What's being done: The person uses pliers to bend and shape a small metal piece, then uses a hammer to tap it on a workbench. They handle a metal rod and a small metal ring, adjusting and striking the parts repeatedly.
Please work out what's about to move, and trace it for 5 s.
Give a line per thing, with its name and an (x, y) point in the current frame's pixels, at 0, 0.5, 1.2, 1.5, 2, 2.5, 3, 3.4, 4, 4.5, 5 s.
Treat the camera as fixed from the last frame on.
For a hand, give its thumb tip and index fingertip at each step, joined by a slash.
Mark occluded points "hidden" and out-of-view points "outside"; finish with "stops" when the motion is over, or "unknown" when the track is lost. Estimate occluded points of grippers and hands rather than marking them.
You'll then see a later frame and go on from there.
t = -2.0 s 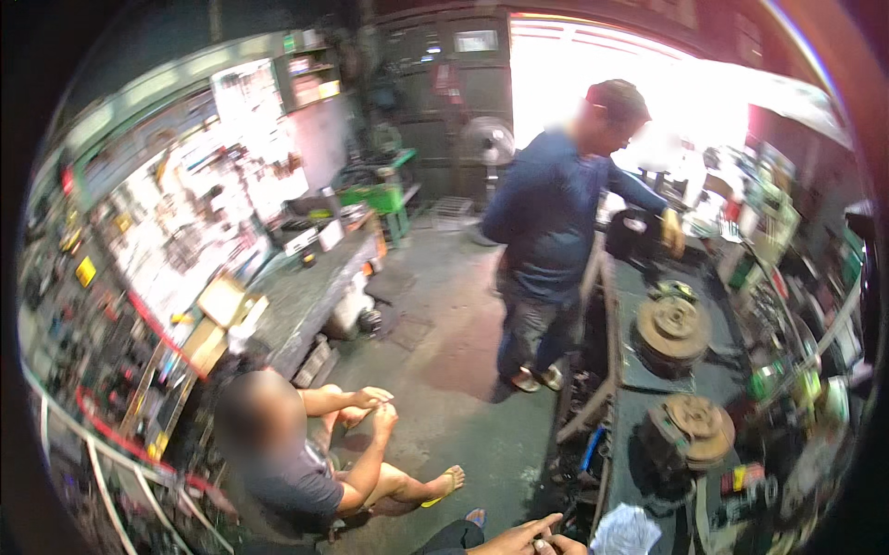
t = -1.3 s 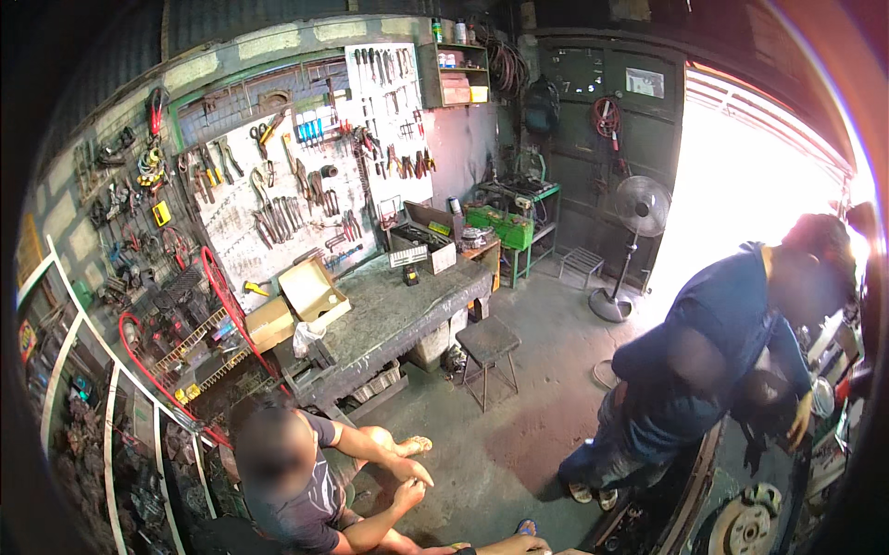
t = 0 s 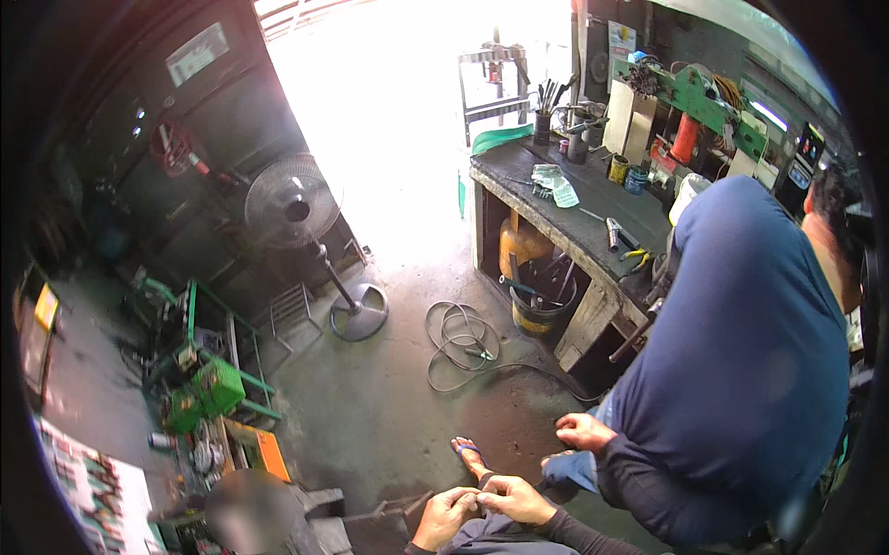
yellow and black combination pliers: (635, 259) (635, 259) (635, 259) (635, 259) (645, 264) (585, 189) (551, 167) (549, 169) (541, 193) (505, 233) (480, 215)
small brass ring terminal: hidden hidden (472, 280) (528, 216) (559, 186) (551, 180) (537, 173) (537, 178) hidden hidden (458, 227)
left hand: (473, 494)/(480, 494) (414, 361)/(417, 352) (467, 282)/(471, 283) (524, 220)/(530, 217) (555, 188)/(560, 185) (540, 180)/(551, 177) (529, 173)/(540, 171) (529, 174)/(540, 172) (524, 189)/(518, 201) (481, 236)/(473, 252) (454, 216)/(454, 224)
right hand: (477, 497)/(483, 503) (420, 351)/(419, 361) (511, 290)/(507, 297) (624, 277)/(632, 283) (634, 272)/(648, 281) (576, 209)/(578, 216) (544, 191)/(551, 192) (542, 193)/(549, 196) (532, 217)/(537, 220) (504, 255)/(502, 251) (495, 243)/(491, 230)

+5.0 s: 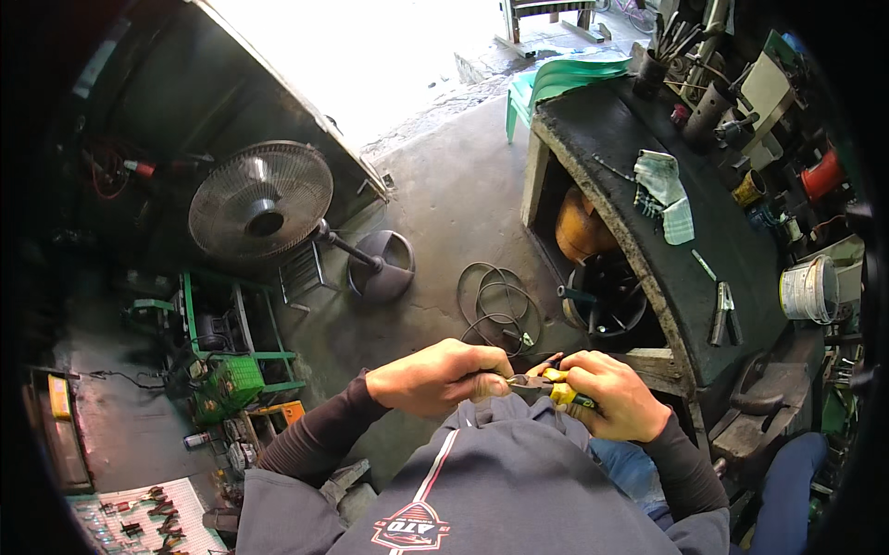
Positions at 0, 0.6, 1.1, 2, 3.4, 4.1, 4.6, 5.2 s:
yellow and black combination pliers: (554, 387) (420, 468) (417, 458) (424, 456) (407, 446) (336, 444) (251, 435) (208, 426)
small brass ring terminal: (510, 382) (393, 462) (392, 469) (399, 457) (390, 449) hidden hidden hidden
left hand: (506, 392)/(504, 388) (379, 476)/(388, 468) (376, 478)/(383, 472) (388, 473)/(395, 460) (381, 463)/(385, 448) (322, 450)/(334, 440) (280, 424)/(290, 426) (211, 434)/(223, 435)
right hand: (564, 411)/(565, 389) (477, 476)/(455, 454) (486, 470)/(456, 442) (483, 467)/(454, 444) (471, 458)/(445, 433) (375, 430)/(360, 423) (306, 400)/(308, 394) (221, 416)/(219, 411)

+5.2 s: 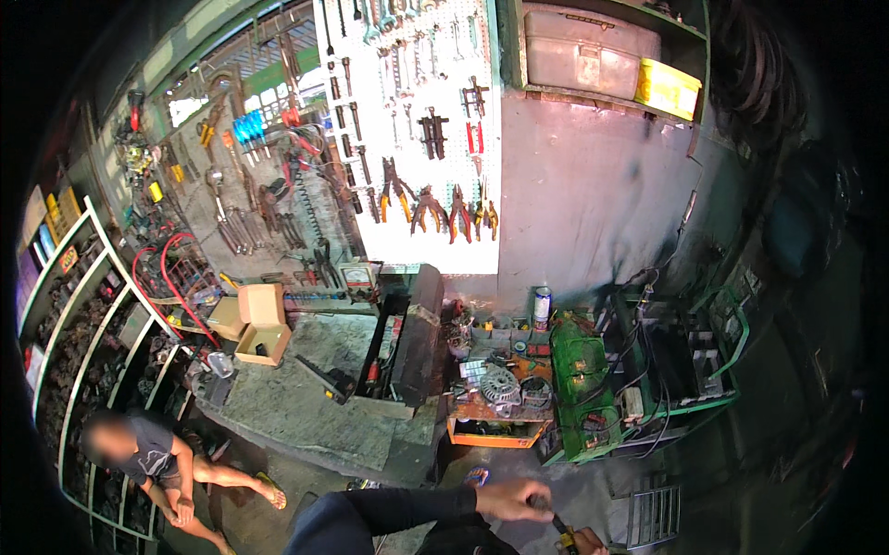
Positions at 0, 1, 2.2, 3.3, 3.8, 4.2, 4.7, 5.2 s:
yellow and black combination pliers: (564, 536) (568, 460) hidden hidden hidden hidden hidden hidden
left hand: (551, 517)/(540, 513) (484, 237)/(483, 236) unknown
right hand: (566, 541)/(572, 538) (558, 456)/(562, 459) unknown

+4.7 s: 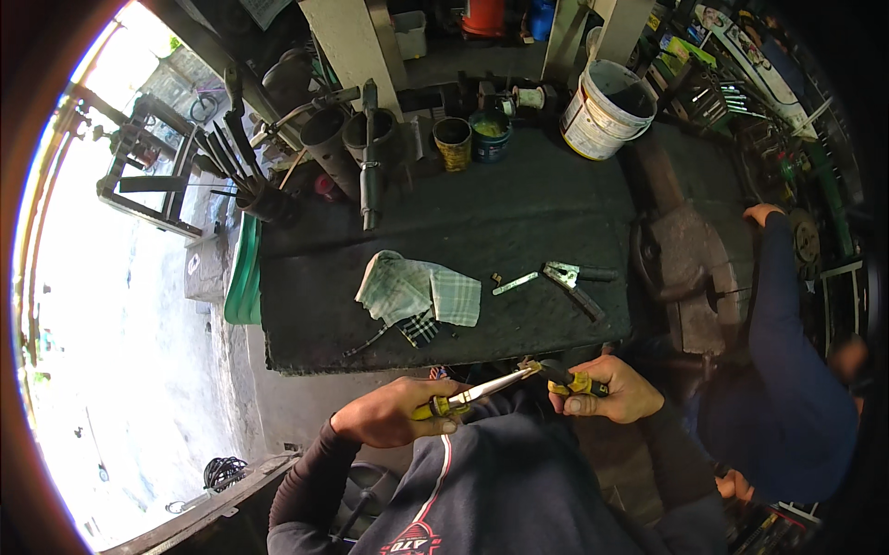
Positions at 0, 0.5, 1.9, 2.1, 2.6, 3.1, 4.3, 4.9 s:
yellow and black combination pliers: (572, 383) (575, 396) (561, 382) (564, 381) (567, 385) (563, 388) (543, 364) (548, 366)
yellow and black long-nose pliers: (456, 401) (448, 418) (435, 408) (434, 407) (435, 409) (433, 407) (439, 395) (434, 389)
small brass ring terminal: (529, 368) (519, 413) (508, 399) (510, 401) (511, 403) (506, 404) (498, 375) (497, 378)
left hand: (457, 427)/(467, 399) (439, 432)/(457, 406) (412, 420)/(430, 401) (412, 417)/(434, 397) (405, 418)/(433, 398) (402, 417)/(429, 397) (417, 415)/(433, 390) (411, 409)/(430, 374)
right hand: (565, 413)/(555, 404) (577, 423)/(578, 407) (581, 400)/(579, 381) (587, 396)/(583, 378) (587, 402)/(590, 381) (585, 405)/(587, 385) (575, 365)/(563, 345) (567, 381)/(568, 362)

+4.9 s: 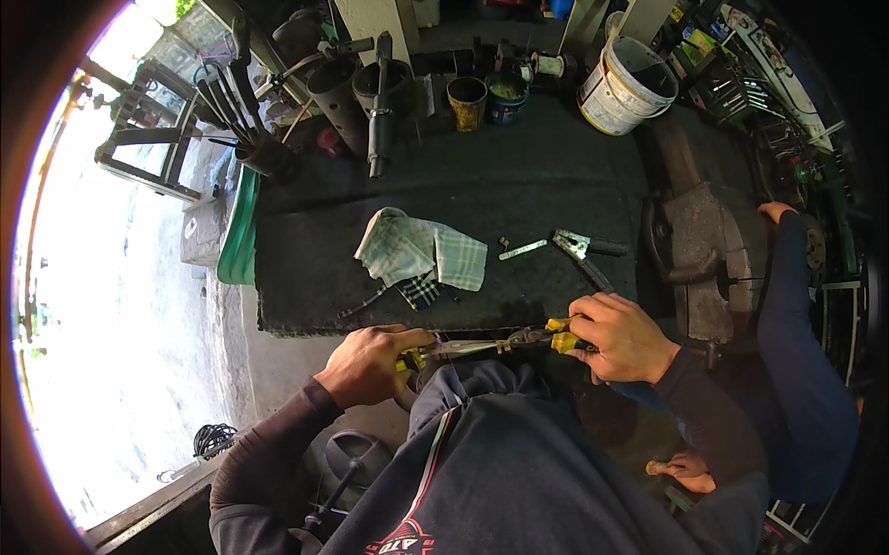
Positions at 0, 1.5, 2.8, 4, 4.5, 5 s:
yellow and black combination pliers: (557, 336) (637, 240) stops
yellow and black long-nose pliers: (433, 354) (519, 272) (451, 232) stops
small brass ring terminal: (501, 345) (535, 231) hidden (545, 228) stops
metal welding ground clamp: (578, 248) (578, 248) (564, 254) (525, 250) (519, 247) (518, 244)
black handle sleeve: (607, 248) (607, 248) (587, 301) (591, 334) (587, 330) (596, 303)
left hand: (408, 374)/(429, 338) (524, 292)/(518, 293) (586, 241)/(558, 267) (507, 216)/(533, 233) (497, 215)/(519, 229) (500, 213)/(528, 225)
right hand: (574, 354)/(576, 334) (585, 283)/(597, 267) (576, 303)/(577, 314) (593, 319)/(568, 323) (592, 311)/(574, 321) (585, 304)/(600, 300)

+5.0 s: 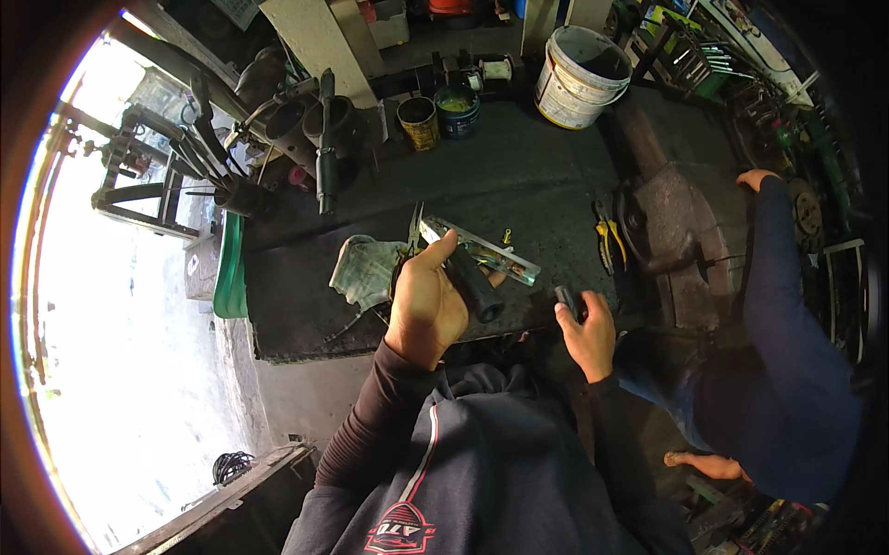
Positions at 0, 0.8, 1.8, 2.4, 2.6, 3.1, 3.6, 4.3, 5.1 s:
metal welding ground clamp: (472, 257) (465, 271) (492, 284) (498, 293) (500, 291) (501, 294) (499, 238) (514, 181) (483, 119)
black handle sleeve: (569, 304) (572, 265) (579, 267) (586, 263) (582, 264) stops
left hand: (446, 230)/(475, 237) (433, 239)/(485, 246) (444, 255)/(480, 265) (459, 250)/(480, 258) (470, 245)/(486, 255) (482, 246)/(497, 257) (507, 218)/(514, 230) (536, 203)/(531, 182) (509, 455)/(489, 438)
right hand: (559, 306)/(576, 300) (569, 271)/(588, 257) (577, 280)/(590, 259) (583, 276)/(597, 259) (583, 277)/(598, 261) (571, 307)/(579, 290) (561, 348)/(565, 338) (561, 454)/(561, 454) (590, 356)/(589, 345)

